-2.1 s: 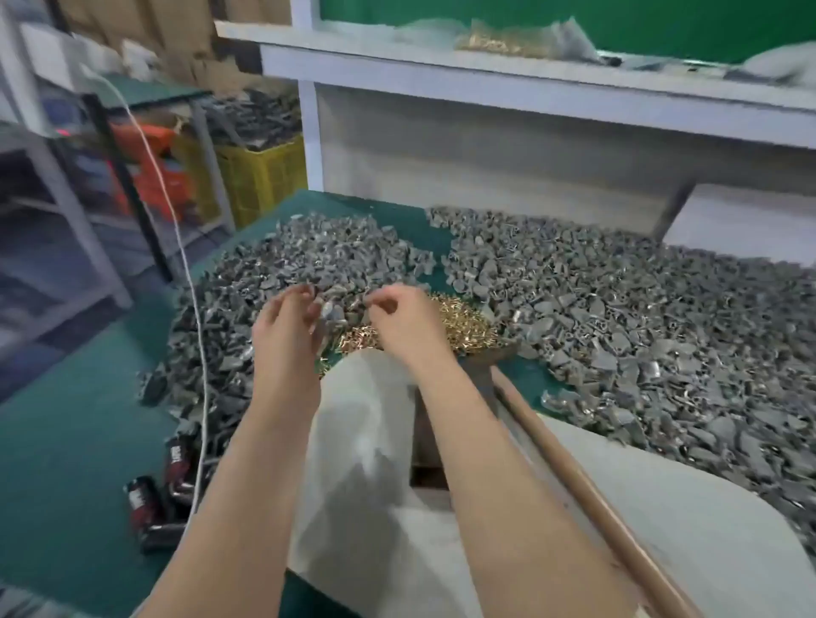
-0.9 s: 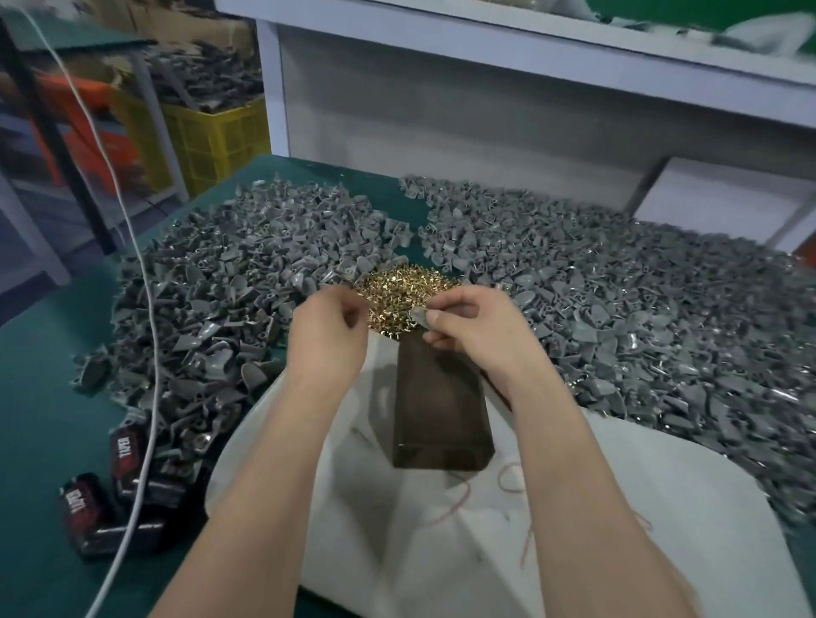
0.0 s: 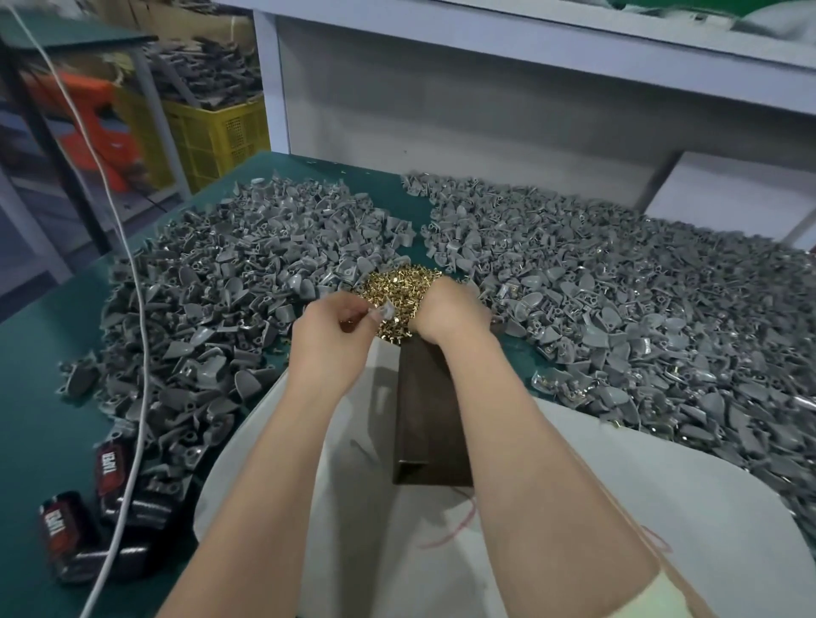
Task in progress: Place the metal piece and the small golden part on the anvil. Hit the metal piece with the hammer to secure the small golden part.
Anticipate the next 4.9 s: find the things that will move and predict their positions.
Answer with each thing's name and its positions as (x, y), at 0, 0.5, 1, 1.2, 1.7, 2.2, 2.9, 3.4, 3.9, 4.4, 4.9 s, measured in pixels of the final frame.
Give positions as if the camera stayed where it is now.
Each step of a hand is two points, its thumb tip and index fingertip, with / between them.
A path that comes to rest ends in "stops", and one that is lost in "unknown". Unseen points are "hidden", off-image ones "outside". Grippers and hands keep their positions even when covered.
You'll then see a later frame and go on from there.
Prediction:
wooden-handled hammer: (563, 450) (563, 450) (563, 450) (563, 450) (563, 450) (563, 450) (563, 450) (563, 450) (578, 423) (593, 400) (631, 462)
dark brown anvil block: (439, 414) (439, 414) (439, 414) (439, 414) (448, 398) (455, 373) stops
small grey metal piece: (384, 311) (394, 323) (403, 327) (408, 327) (437, 339) (467, 352) (457, 360) stops
small golden pin: hidden hidden hidden hidden hidden (507, 340) (460, 354) (455, 350) (463, 356) (460, 353) hidden
left hand: (377, 303)/(369, 305) (383, 316)/(385, 318) (390, 319)/(391, 321) (396, 320)/(397, 324) (480, 328)/(475, 326) (457, 340)/(458, 338) (454, 349)/(454, 348) (447, 347)/(451, 347) (449, 347)/(450, 353) (450, 348)/(445, 353) (448, 349)/(443, 354)
right hand: (418, 318)/(423, 309) (428, 326)/(428, 309) (441, 309)/(437, 312) (471, 299)/(473, 310) (539, 361)/(532, 383) (524, 340)/(520, 328) (462, 347)/(461, 354) (461, 341)/(465, 332) (520, 359)/(548, 380) (548, 374)/(562, 364) (523, 377)/(491, 320)

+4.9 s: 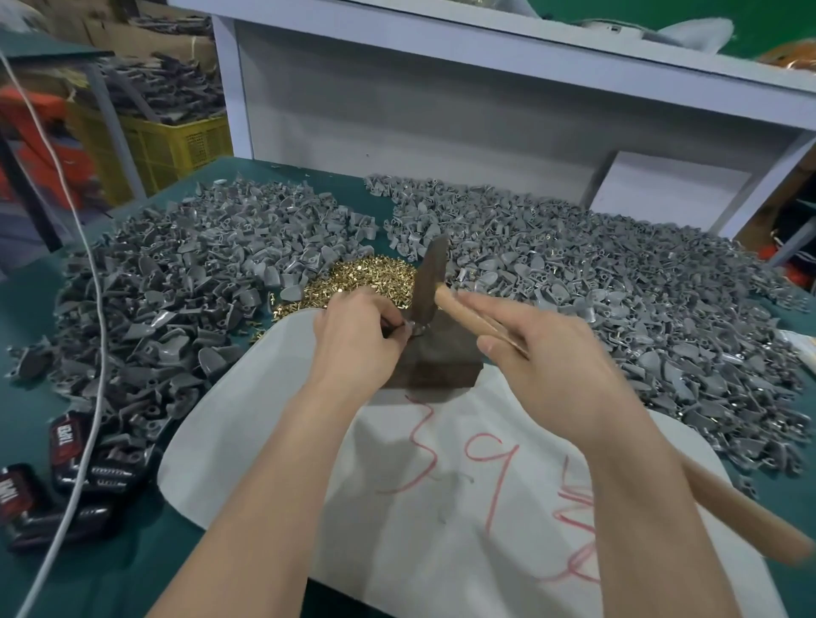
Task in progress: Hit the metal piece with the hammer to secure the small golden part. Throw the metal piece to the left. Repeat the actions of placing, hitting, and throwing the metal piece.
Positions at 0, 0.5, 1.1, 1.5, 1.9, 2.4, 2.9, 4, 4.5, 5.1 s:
wooden-handled hammer: (561, 376) (564, 379) (537, 364) (526, 398) (493, 394) stops
small grey metal piece: hidden hidden hidden hidden hidden hidden (335, 264) (344, 272) (349, 274) (412, 324)
left hand: (409, 318)/(404, 324) (407, 317)/(404, 321) (406, 313)/(403, 319) (414, 314)/(415, 317) (328, 271)/(331, 254) (245, 297)/(239, 273) (327, 267)/(328, 265) (333, 269)/(331, 263) (339, 271)/(336, 268) (400, 312)/(405, 314)
right hand: (474, 330)/(440, 273) (475, 320)/(443, 261) (501, 314)/(499, 320) (481, 318)/(486, 306) (488, 261)/(522, 225) (289, 293)/(272, 287) (348, 266)/(337, 237) (367, 305)/(373, 296) (369, 303)/(374, 298) (426, 303)/(418, 294)

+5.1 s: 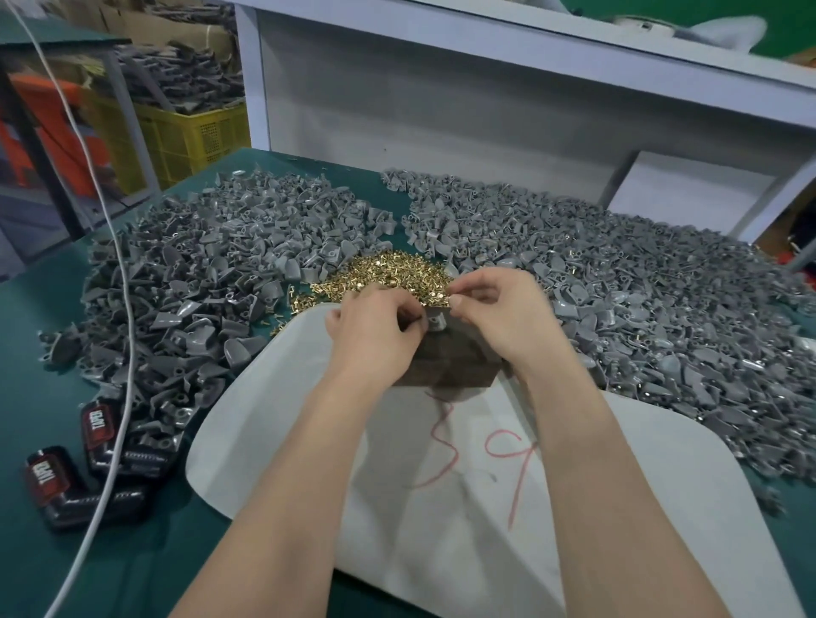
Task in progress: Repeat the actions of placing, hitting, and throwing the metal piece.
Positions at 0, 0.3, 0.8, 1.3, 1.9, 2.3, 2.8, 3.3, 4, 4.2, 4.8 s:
wooden-handled hammer: (525, 410) hidden hidden hidden hidden (553, 402) (580, 370) (604, 360) (586, 362) (563, 378) (565, 387)
small grey metal piece: (435, 321) (432, 322) (429, 322) (427, 322) (425, 320) (434, 321) (435, 321) (432, 320) (430, 318) (431, 318) (415, 316)
small golden pin: (445, 297) (432, 314) (430, 315) (427, 315) (425, 314) (436, 318) (436, 317) hidden hidden hidden hidden
left hand: (422, 309)/(428, 311) (422, 311)/(425, 309) (409, 309)/(421, 315) (420, 308)/(420, 311) (418, 309)/(418, 312) (422, 310)/(421, 315) (422, 310)/(419, 314) (417, 310)/(420, 315) (418, 311)/(420, 319) (417, 311)/(418, 318) (399, 301)/(413, 303)
right hand: (449, 301)/(442, 292) (437, 306)/(431, 309) (443, 298)/(434, 295) (432, 308)/(430, 311) (431, 301)/(434, 301) (496, 332)/(527, 366) (520, 319)/(524, 315) (512, 289)/(492, 227) (523, 295)/(519, 246) (511, 316)/(516, 274) (490, 321)/(480, 280)

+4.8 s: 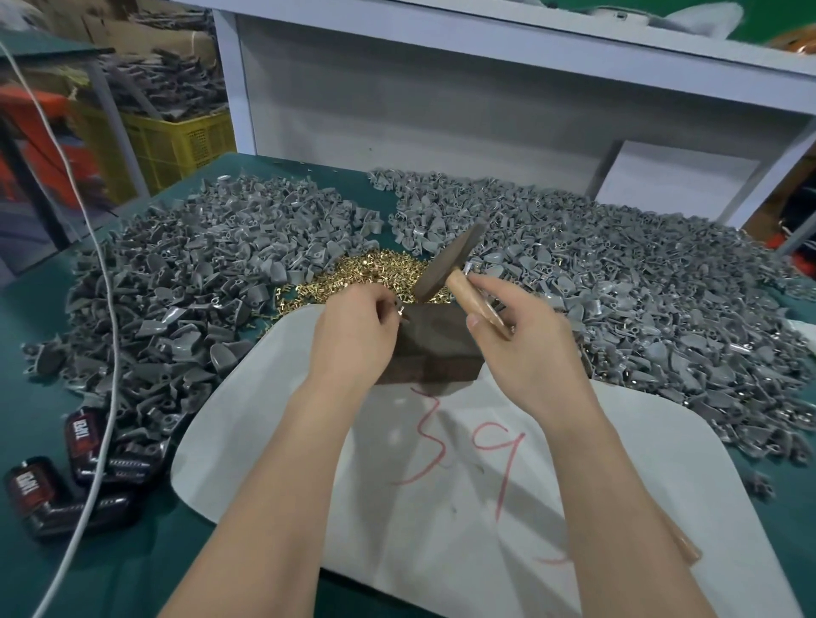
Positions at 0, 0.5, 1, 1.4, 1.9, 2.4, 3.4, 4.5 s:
wooden-handled hammer: (542, 376) (544, 364) (551, 377) (545, 394) (554, 422) (554, 422) (554, 422) hidden
left hand: (383, 299)/(398, 300) (379, 301)/(393, 309) (381, 312)/(401, 304) (392, 298)/(395, 298) (390, 309)/(406, 303) (401, 301)/(412, 296) (213, 276)/(207, 252) (316, 254)/(321, 244)
right hand: (473, 314)/(462, 274) (469, 307)/(454, 254) (499, 313)/(502, 307) (494, 322)/(495, 327) (412, 308)/(405, 305) (419, 309)/(417, 307) (274, 292)/(259, 274) (329, 269)/(325, 253)

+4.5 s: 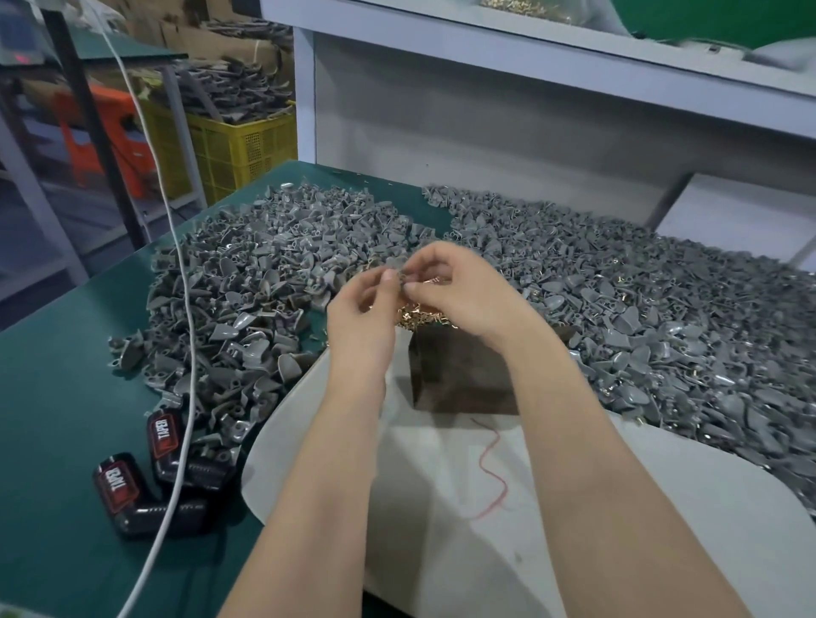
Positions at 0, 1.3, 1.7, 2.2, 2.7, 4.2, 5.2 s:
small grey metal piece: (400, 276) (462, 300) (484, 346) (480, 345) (476, 344) (473, 342) (480, 344)
small golden pin: hidden (466, 268) (489, 332) (483, 334) (478, 336) (473, 336) (481, 340)
left hand: (389, 274)/(394, 265) (452, 296)/(454, 297) (472, 334)/(476, 337) (460, 336)/(463, 337) (467, 331)/(468, 331) (461, 332)/(467, 341) (463, 333)/(465, 340)
right hand: (400, 291)/(399, 275) (471, 270)/(463, 268) (497, 329)/(489, 329) (490, 325)/(480, 319) (484, 329)/(477, 329) (477, 332)/(470, 336) (527, 325)/(531, 326)

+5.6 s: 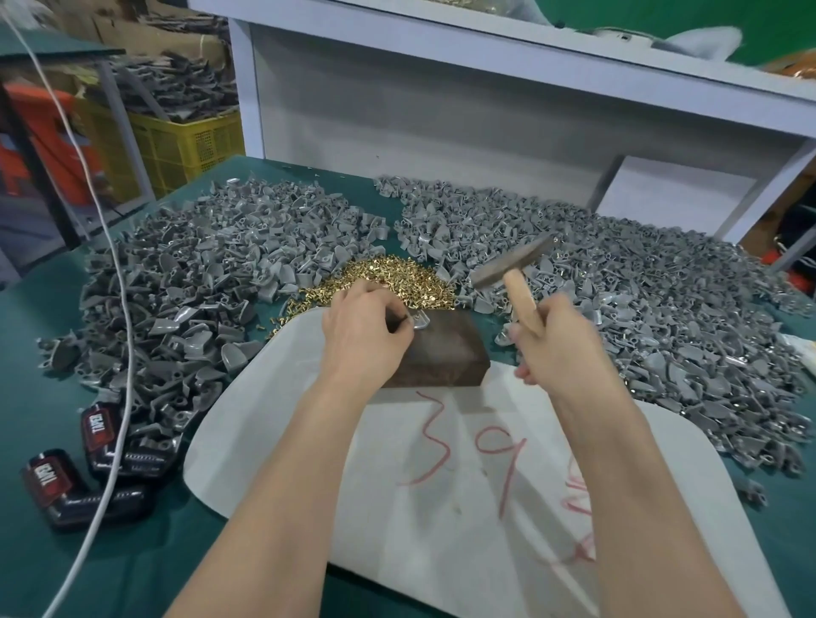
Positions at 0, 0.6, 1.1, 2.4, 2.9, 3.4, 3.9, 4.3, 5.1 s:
wooden-handled hammer: (558, 363) (581, 348) (570, 375) (539, 411) (539, 411) (539, 411) (539, 411) (539, 411) hidden
small grey metal piece: hidden hidden hidden hidden hidden hidden (358, 265) (326, 256) (405, 291)
left hand: (407, 313)/(408, 317) (408, 313)/(407, 321) (407, 312)/(406, 316) (240, 223)/(230, 191) (245, 236)/(234, 201) (249, 239)/(236, 210) (349, 263)/(356, 258) (311, 263)/(317, 249) (391, 290)/(400, 285)
right hand: (513, 319)/(527, 313) (493, 284)/(476, 223) (487, 309)/(475, 262) unknown

